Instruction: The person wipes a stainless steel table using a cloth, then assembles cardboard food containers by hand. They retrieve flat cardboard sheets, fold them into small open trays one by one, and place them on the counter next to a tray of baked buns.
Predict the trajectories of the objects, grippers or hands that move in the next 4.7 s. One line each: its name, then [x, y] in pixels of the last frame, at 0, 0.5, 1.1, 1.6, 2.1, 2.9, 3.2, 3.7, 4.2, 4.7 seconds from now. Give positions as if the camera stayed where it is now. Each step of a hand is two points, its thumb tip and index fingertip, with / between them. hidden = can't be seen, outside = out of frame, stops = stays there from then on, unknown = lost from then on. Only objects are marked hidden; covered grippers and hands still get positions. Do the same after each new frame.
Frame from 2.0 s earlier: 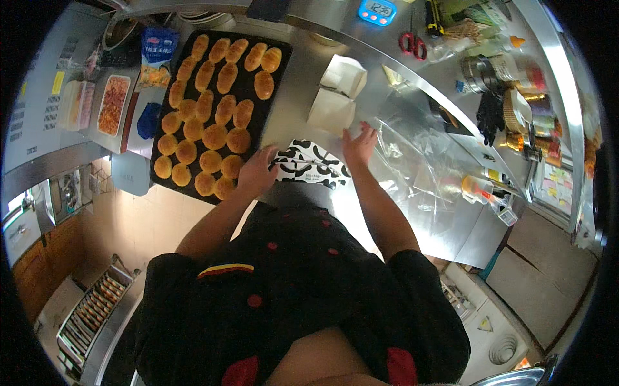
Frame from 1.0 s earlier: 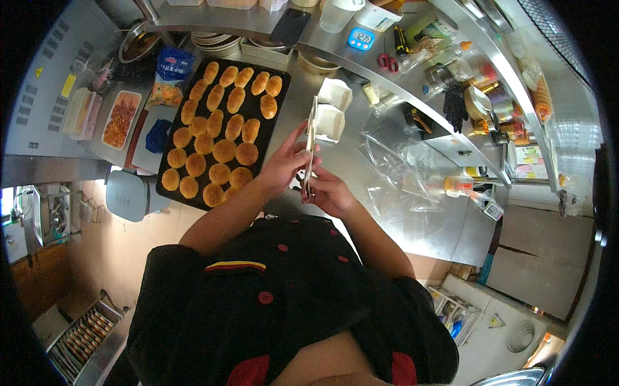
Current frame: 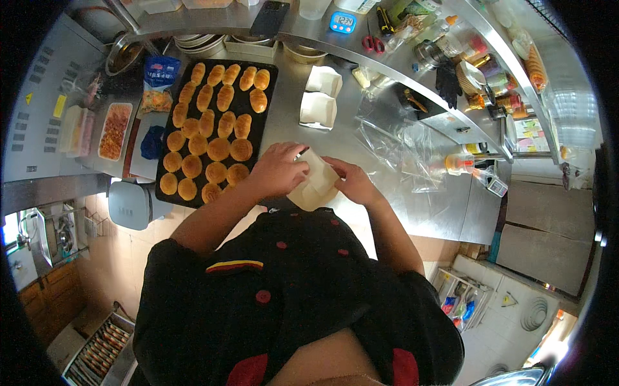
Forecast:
cow-print paper tray with white interior: [317, 110] [317, 110] [317, 110] [317, 110] [317, 110] [302, 118] [294, 120] [287, 107] stops
cow-print paper tray with white interior: [312, 180] [328, 163] [359, 126] [328, 84] stops
cow-print paper tray with white interior: hidden hidden [305, 171] [305, 171] [305, 171] [305, 171] [305, 171] [311, 163] [302, 172] [306, 143]
left hand: [297, 175]/[304, 169] [312, 162]/[306, 157] [313, 156]/[306, 131] [285, 195]/[279, 182] [279, 195]/[276, 184] [292, 139]/[285, 131] [279, 124]/[273, 118] [272, 150]/[267, 143] [282, 190]/[281, 182] [301, 151]/[300, 135]
right hand: [337, 183]/[324, 159] [348, 173]/[333, 148] [370, 137]/[375, 130] [348, 106]/[356, 104] [306, 186]/[307, 171] [318, 204]/[317, 184] [309, 195]/[305, 181] [328, 180]/[327, 175] [321, 179]/[323, 173] [308, 152]/[298, 149]

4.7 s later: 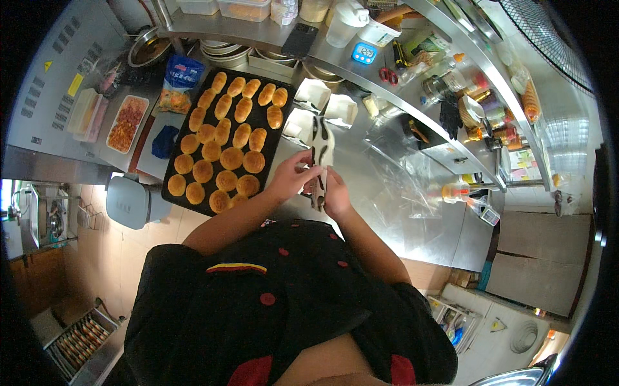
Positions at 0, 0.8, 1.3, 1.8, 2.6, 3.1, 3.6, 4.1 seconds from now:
cow-print paper tray with white interior: [322, 160] [314, 194] [323, 193] [326, 180] [337, 134] stops
cow-print paper tray with white interior: [316, 171] [316, 171] [316, 171] [316, 171] [316, 171] [317, 174] [319, 202] [327, 202]
left hand: [315, 168]/[314, 153] [290, 186]/[299, 162] [315, 189]/[311, 184] [315, 177]/[313, 167] [267, 220]/[263, 212] [292, 157]/[295, 146] [315, 188]/[328, 171] [319, 200]/[316, 191]
right hand: [321, 169]/[311, 166] [336, 197]/[329, 172] [344, 203]/[335, 176] [338, 192]/[349, 173] [310, 206]/[311, 188] [314, 180]/[306, 177] [353, 195]/[337, 187] [351, 210]/[343, 191]

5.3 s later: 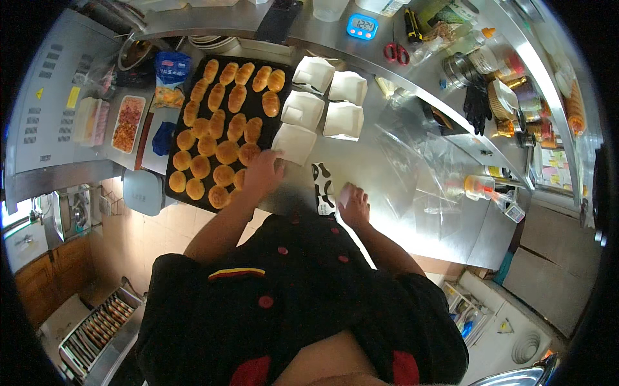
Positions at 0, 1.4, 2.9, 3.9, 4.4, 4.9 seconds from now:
cow-print paper tray with white interior: [324, 189] [337, 175] [331, 194] [329, 181] [343, 150] [343, 150]
clear plastic bag: hidden hidden hidden hidden [384, 177] [361, 173]
left hand: [282, 167]/[280, 152] [298, 185]/[302, 172] [322, 188]/[317, 182] [316, 174]/[314, 167] [325, 190]/[328, 168] [320, 172]/[319, 171]
right hand: [339, 204]/[347, 184] [329, 183]/[335, 173] [352, 205]/[343, 182] [370, 187]/[379, 173] [374, 188]/[377, 191] [384, 173]/[387, 168]

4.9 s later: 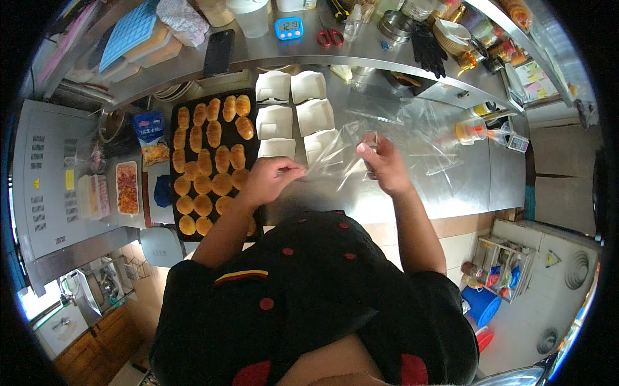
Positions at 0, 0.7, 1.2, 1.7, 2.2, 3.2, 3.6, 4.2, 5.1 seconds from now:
cow-print paper tray with white interior: [323, 147] [323, 147] [323, 147] [323, 147] [323, 147] [328, 159] [312, 198] hidden hidden
clear plastic bag: [338, 157] [291, 169] [304, 173] [279, 153] [281, 152] [304, 189] [282, 190] [316, 152] [372, 171]
left hand: [300, 171]/[300, 171] [282, 195]/[285, 197] [279, 199]/[287, 196] [345, 193]/[341, 152] [369, 205]/[375, 157] [279, 239]/[279, 200] [274, 221]/[266, 180] [340, 253]/[372, 220] [350, 210]/[349, 208]
right hand: [357, 149]/[361, 144] [290, 181]/[294, 169] [324, 179]/[313, 167] [285, 136]/[278, 130] [255, 160]/[261, 122] [335, 174]/[334, 168] [331, 239]/[321, 225] [258, 182]/[260, 155] [355, 212]/[355, 205]

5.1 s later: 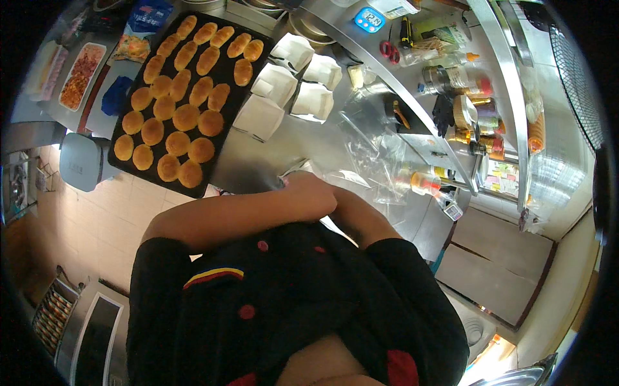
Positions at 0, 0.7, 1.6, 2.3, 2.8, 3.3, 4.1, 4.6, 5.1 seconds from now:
cow-print paper tray with white interior: hidden [320, 164] hidden [362, 111] stops
clear plastic bag: [327, 176] [332, 179] [398, 140] [374, 113] stops
clear plastic bag: hidden hidden [414, 164] [363, 147] [320, 141] [233, 157] [272, 177] [307, 169] [290, 184]
left hand: [316, 205]/[315, 203] [337, 199]/[336, 197] [409, 146]/[410, 139] [286, 165]/[286, 150] [273, 148]/[278, 153] [260, 174]/[253, 170] [282, 174]/[281, 168] [299, 174]/[292, 167] [300, 163]/[287, 154]
right hand: [297, 206]/[298, 200] [336, 184]/[330, 178] [349, 178]/[351, 173] [349, 179]/[340, 171] [334, 172]/[326, 167] [270, 172]/[271, 163] [285, 178]/[292, 172] [306, 171]/[316, 170] [323, 167]/[333, 162]

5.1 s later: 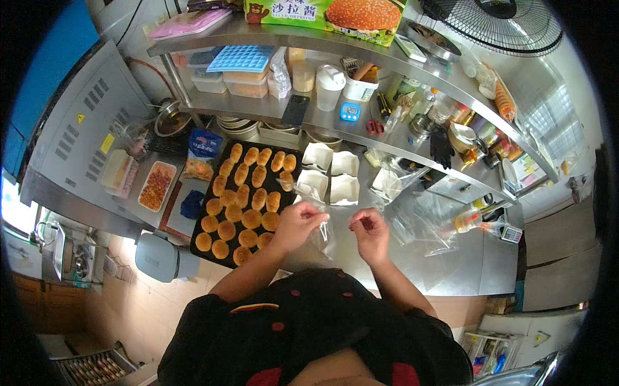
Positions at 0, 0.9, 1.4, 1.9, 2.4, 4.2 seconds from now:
cow-print paper tray with white interior: [344, 189] [344, 189] [344, 189] [344, 189] [344, 189] [338, 203]
clear plastic bag: [311, 218] [328, 228] [344, 206] [347, 214] [357, 229] [344, 212]
left hand: [330, 222]/[321, 219] [314, 222]/[320, 208] [352, 253]/[375, 222] [362, 264]/[386, 232] [353, 252]/[369, 225] [356, 254]/[385, 222]
right hand: [349, 222]/[354, 217] [351, 227]/[350, 218] [336, 182]/[336, 175] [317, 205]/[326, 188] [332, 251]/[328, 243] [342, 200]/[341, 203]

